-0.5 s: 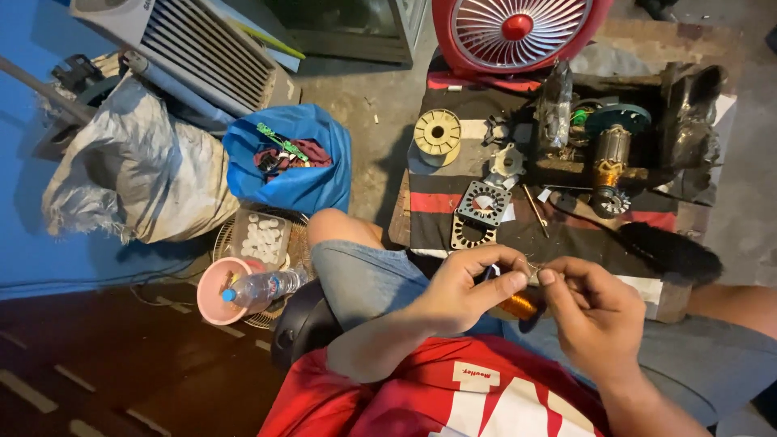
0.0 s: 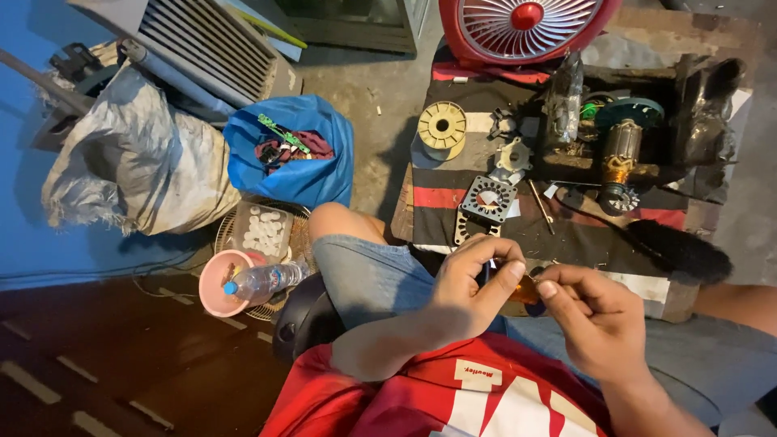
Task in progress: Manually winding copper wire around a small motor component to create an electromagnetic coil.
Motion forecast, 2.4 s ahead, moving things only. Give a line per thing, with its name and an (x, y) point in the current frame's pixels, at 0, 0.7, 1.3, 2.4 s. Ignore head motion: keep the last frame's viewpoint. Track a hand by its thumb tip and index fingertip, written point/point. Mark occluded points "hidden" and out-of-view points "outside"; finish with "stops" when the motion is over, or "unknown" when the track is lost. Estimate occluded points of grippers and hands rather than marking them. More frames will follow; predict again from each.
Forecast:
spool of copper wire: (522, 291) (515, 306) (512, 312) (510, 322)
left hand: (516, 272)/(520, 267) (518, 268)/(523, 261) (506, 277)/(534, 270) (452, 270)/(547, 282)
right hand: (550, 291)/(542, 282) (534, 299)/(532, 288) (536, 297)/(537, 290) (554, 291)/(556, 286)

